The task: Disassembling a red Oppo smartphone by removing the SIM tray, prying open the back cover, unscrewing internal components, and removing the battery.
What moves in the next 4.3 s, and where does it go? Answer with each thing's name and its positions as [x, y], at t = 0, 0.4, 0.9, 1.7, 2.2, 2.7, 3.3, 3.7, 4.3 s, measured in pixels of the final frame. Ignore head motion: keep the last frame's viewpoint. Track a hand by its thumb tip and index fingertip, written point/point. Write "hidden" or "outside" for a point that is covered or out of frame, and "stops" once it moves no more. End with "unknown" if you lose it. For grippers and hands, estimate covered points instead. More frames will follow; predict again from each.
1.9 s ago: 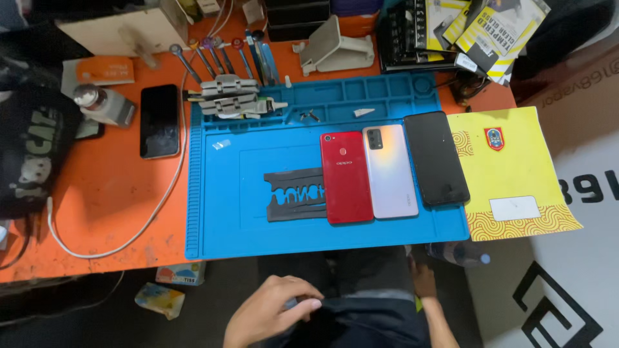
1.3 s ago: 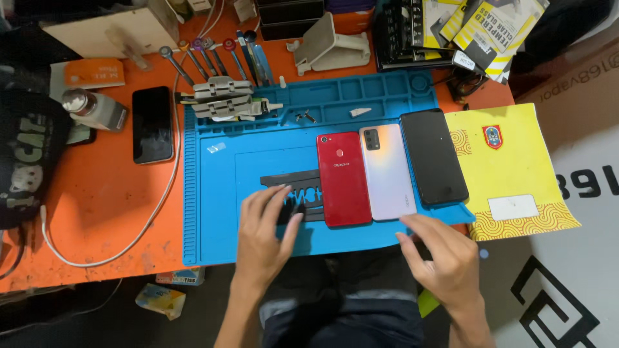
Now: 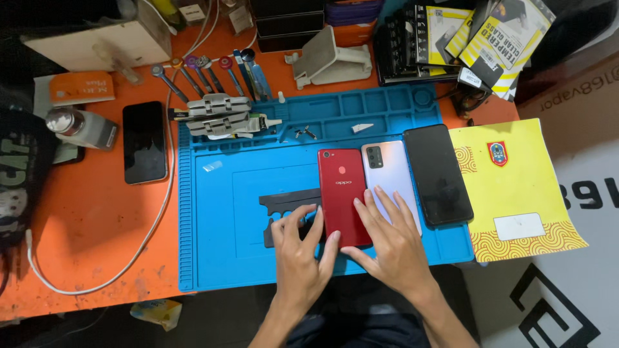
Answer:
red Oppo smartphone: [343, 196] [345, 196] [332, 194] [357, 187] [341, 198] [333, 214] [322, 216] [326, 214] [327, 224]
left hand: [338, 238]/[325, 215] [338, 236]/[328, 206] [322, 235]/[317, 209] [341, 246]/[330, 208] [337, 236]/[307, 189] [336, 232]/[276, 171] [320, 229]/[281, 174] [301, 217]/[314, 198] [334, 267]/[321, 210]
right hand: [342, 255]/[356, 206] [341, 255]/[356, 207] [339, 256]/[349, 211] [363, 234]/[367, 195] [355, 243]/[360, 205] [345, 251]/[340, 215] [329, 268]/[327, 229] [348, 238]/[352, 198] [348, 251]/[340, 224]

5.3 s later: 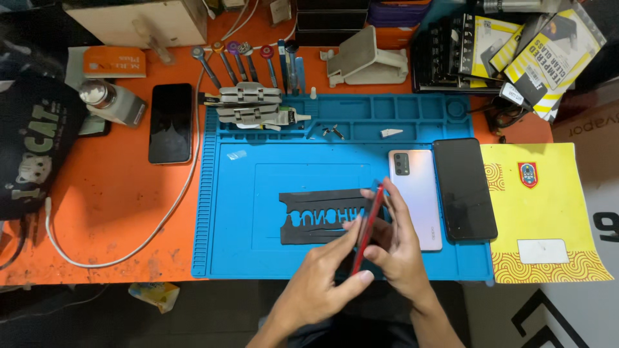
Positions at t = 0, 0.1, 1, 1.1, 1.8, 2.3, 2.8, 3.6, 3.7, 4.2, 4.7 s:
white-handled SIM ejector pin: [313, 93] [313, 93] hidden hidden hidden [344, 207] [344, 208] [342, 206] [332, 204] [239, 218] [239, 218]
left hand: [370, 279]/[366, 223] [359, 263]/[368, 252] [315, 122]/[324, 101] [319, 112]/[327, 89] [326, 185]/[329, 174] [344, 224]/[346, 217] [344, 226]/[344, 220] [355, 227]/[352, 218] [347, 225]/[343, 218] [325, 211]/[328, 193] [339, 206]/[343, 192]
right hand: [370, 258]/[384, 187] [358, 243]/[381, 190] [374, 235]/[391, 186] [373, 236]/[392, 187] [375, 238]/[395, 186] [372, 246]/[396, 188] [368, 250]/[395, 189] [374, 248]/[395, 188] [375, 244]/[397, 187] [369, 237]/[379, 201] [379, 245]/[400, 202]

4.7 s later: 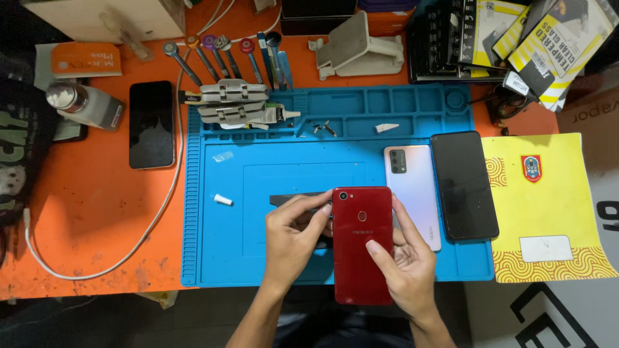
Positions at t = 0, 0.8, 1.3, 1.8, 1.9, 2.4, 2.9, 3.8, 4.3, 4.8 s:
red Oppo smartphone: [363, 246] [354, 243] [353, 243] [351, 242] [354, 242] [360, 243] [354, 244] [354, 239] [374, 227] [378, 223]
left hand: [331, 213]/[335, 197] [322, 215]/[324, 196] [319, 214]/[324, 196] [319, 215]/[321, 197] [320, 215]/[323, 197] [326, 221]/[329, 225] [318, 225]/[320, 231] [323, 215]/[323, 219] [330, 242]/[340, 235] [328, 240]/[340, 236]
right hand: [375, 251]/[396, 203] [366, 248]/[382, 199] [365, 248]/[381, 197] [362, 248]/[379, 196] [366, 248]/[380, 196] [369, 245]/[384, 196] [362, 248]/[374, 197] [363, 245]/[380, 194] [393, 259]/[381, 257] [389, 258]/[374, 256]

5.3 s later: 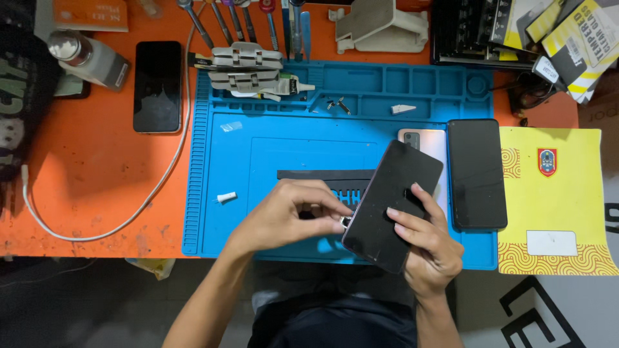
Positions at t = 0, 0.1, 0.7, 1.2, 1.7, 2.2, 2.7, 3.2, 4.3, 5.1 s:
red Oppo smartphone: [393, 206] [391, 206] [399, 204] [406, 206] [406, 208] [387, 193] [386, 199] [383, 197] [354, 232] [378, 207]
SIM card tray: [345, 221] [345, 223] [351, 216] [360, 128] [375, 109] [370, 108] stops
left hand: [346, 235]/[352, 220] [347, 237]/[351, 221] [349, 230]/[357, 212] [358, 137]/[355, 125] [369, 117]/[365, 117] [361, 231]/[363, 208] [348, 239]/[355, 222] [345, 235]/[352, 226] [309, 193]/[323, 176] [321, 242]/[321, 190]
right hand: [387, 242]/[398, 236] [389, 240]/[399, 236] [397, 238]/[408, 235] [404, 234]/[414, 234] [405, 244]/[416, 238] [399, 229]/[428, 178] [387, 220]/[432, 168] [384, 221]/[427, 169] [364, 250]/[370, 188] [409, 216]/[437, 177]

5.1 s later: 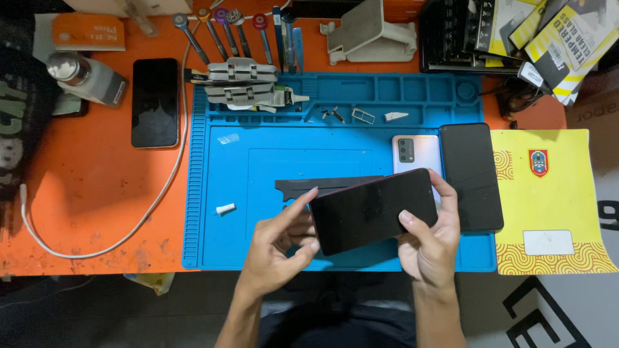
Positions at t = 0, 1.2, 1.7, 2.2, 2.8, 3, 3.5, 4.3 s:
red Oppo smartphone: [373, 212] [376, 218] [360, 237] [356, 248] [351, 245] [355, 250] [369, 267] [370, 209]
left hand: [319, 249]/[316, 197] [340, 256]/[345, 255] [329, 197]/[337, 178] [315, 204]/[326, 186] [317, 209]/[323, 192] [316, 210]/[323, 205] [323, 242]/[345, 225] [307, 225]/[309, 202]
right hand: [405, 219]/[430, 180] [390, 206]/[421, 165] [364, 227]/[388, 174] [356, 234]/[367, 179] [351, 234]/[370, 180] [352, 238]/[365, 183] [361, 264]/[353, 201] [383, 231]/[437, 193]

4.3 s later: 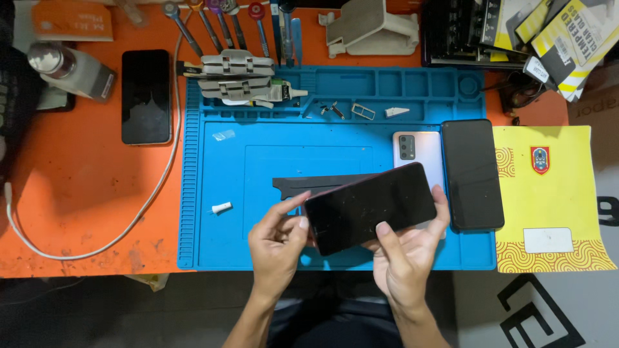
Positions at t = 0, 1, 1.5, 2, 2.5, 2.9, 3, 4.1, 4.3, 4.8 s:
red Oppo smartphone: [370, 209] [373, 203] [365, 217] [344, 210] [337, 214] stops
red phone back cover: hidden hidden [367, 207] [345, 207] [345, 202] [359, 190] [363, 178] [380, 204] [377, 210] [374, 207]
left hand: [306, 224]/[308, 201] [310, 217]/[339, 206] [303, 219]/[333, 204] [322, 232]/[333, 176] [324, 228]/[333, 184] [325, 230]/[327, 180] [325, 233]/[332, 193] [321, 208]/[337, 194] [325, 209]/[324, 195] [321, 194]/[325, 185]
right hand: [384, 231]/[439, 192] [390, 219]/[432, 166] [412, 222]/[394, 186] [371, 263]/[383, 229] [384, 253]/[382, 218] [417, 235]/[388, 204] [435, 224]/[402, 200] [370, 251]/[399, 217] [358, 254]/[391, 219] [369, 246]/[384, 211]

